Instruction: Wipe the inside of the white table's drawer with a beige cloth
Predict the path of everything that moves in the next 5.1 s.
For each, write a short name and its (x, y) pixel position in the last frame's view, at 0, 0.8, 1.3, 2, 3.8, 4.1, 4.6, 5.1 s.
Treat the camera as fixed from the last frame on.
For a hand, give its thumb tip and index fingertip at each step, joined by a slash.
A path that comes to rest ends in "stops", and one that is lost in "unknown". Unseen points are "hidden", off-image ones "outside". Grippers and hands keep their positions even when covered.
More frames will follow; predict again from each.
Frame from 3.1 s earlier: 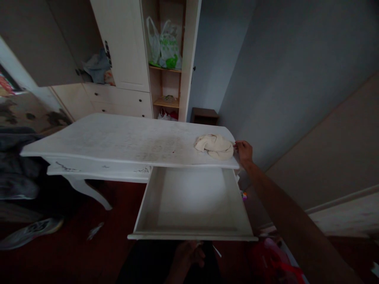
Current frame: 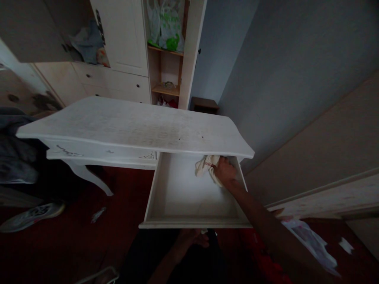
beige cloth: (210, 167) (167, 164) (162, 187) (165, 208) (211, 204) (185, 200) (166, 186) (170, 174)
right hand: (213, 165)/(220, 161) (169, 161)/(176, 156) (166, 179)/(164, 173) (162, 205)/(161, 209) (223, 210)/(207, 195) (194, 215)/(187, 190) (166, 187)/(170, 174) (167, 164)/(170, 154)

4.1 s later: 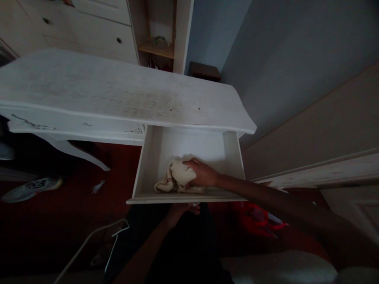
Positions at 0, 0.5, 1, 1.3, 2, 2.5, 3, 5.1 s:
beige cloth: (178, 175) (158, 162) (161, 150) (161, 165) (150, 148) (142, 193) (181, 185) (210, 143)
left hand: (191, 202)/(197, 205) (192, 203)/(197, 205) (191, 204)/(197, 204) (190, 202)/(196, 201) (191, 203)/(197, 206) (191, 204)/(196, 205) (192, 203)/(194, 196) (190, 202)/(194, 203)
right hand: (187, 190)/(180, 166) (156, 163)/(161, 150) (157, 140)/(160, 129) (158, 160)/(153, 148) (150, 150)/(136, 131) (154, 199)/(131, 203) (203, 198)/(186, 190) (220, 145)/(219, 144)

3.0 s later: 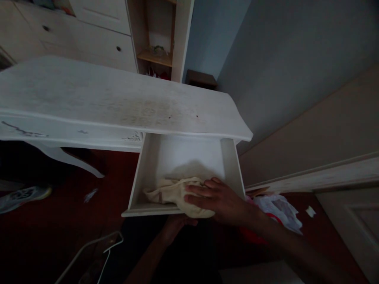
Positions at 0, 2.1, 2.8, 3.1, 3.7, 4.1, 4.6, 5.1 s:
beige cloth: (179, 194) (208, 150) (203, 176) (204, 176) (199, 149) (167, 145) (155, 161) (153, 189)
left hand: (191, 212)/(193, 205) (188, 212)/(192, 212) (189, 212)/(193, 213) stops
right hand: (202, 208)/(184, 199) (218, 152)/(217, 151) (219, 179)/(210, 174) (219, 175)/(212, 171) (206, 157)/(207, 142) (172, 151)/(173, 138) (159, 174)/(154, 158) (170, 194)/(154, 191)

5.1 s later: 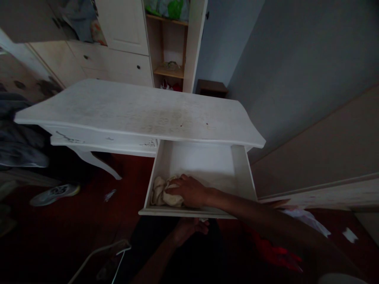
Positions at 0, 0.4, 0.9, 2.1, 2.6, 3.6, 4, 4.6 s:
beige cloth: (166, 192) (193, 196) (217, 187) (225, 120) stops
white table drawer: (201, 181) (198, 181) (199, 182) hidden (196, 180) (205, 177) (206, 173) (204, 154)
right hand: (181, 198)/(166, 194) (216, 199)/(202, 196) (232, 192)/(219, 180) (230, 122)/(234, 104) (249, 121)/(244, 124) (249, 121)/(244, 122) (248, 123)/(244, 124) (248, 124)/(243, 124)

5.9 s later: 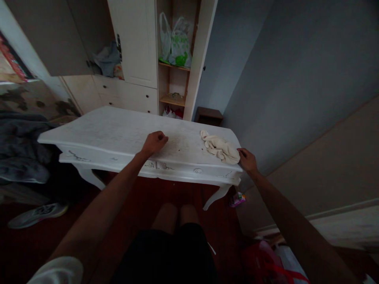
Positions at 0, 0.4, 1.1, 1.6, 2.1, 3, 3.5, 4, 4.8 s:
beige cloth: (220, 148) (220, 148) (194, 156) (176, 172) (170, 176) (207, 178) (181, 176) (187, 180) (236, 176)
right hand: (238, 151)/(235, 151) (236, 148)/(235, 147) (197, 165)/(194, 152) (177, 177)/(180, 166) (174, 182)/(174, 171) (209, 178)/(217, 170) (181, 182)/(181, 170) (192, 187)/(196, 176) (246, 171)/(257, 163)

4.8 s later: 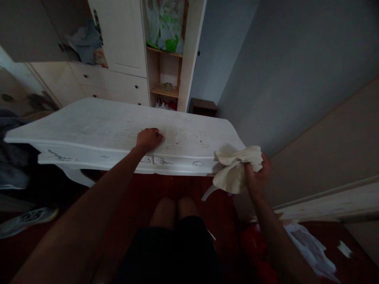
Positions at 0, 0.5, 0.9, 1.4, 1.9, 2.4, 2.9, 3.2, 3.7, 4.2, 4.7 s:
beige cloth: (236, 167) (207, 117) (183, 131) (190, 135) stops
left hand: (160, 136)/(158, 138) (159, 135)/(158, 138) (159, 136)/(158, 138) (158, 134)/(157, 138) (150, 128)/(150, 133) stops
right hand: (247, 161)/(258, 152) (226, 95)/(236, 89) (187, 131)/(188, 120) (205, 129)/(203, 129) (229, 132)/(227, 144) (229, 133)/(226, 143) (227, 134)/(225, 140) (227, 134)/(225, 140) (226, 154)/(223, 162) (200, 163)/(191, 166) (200, 165)/(195, 167)

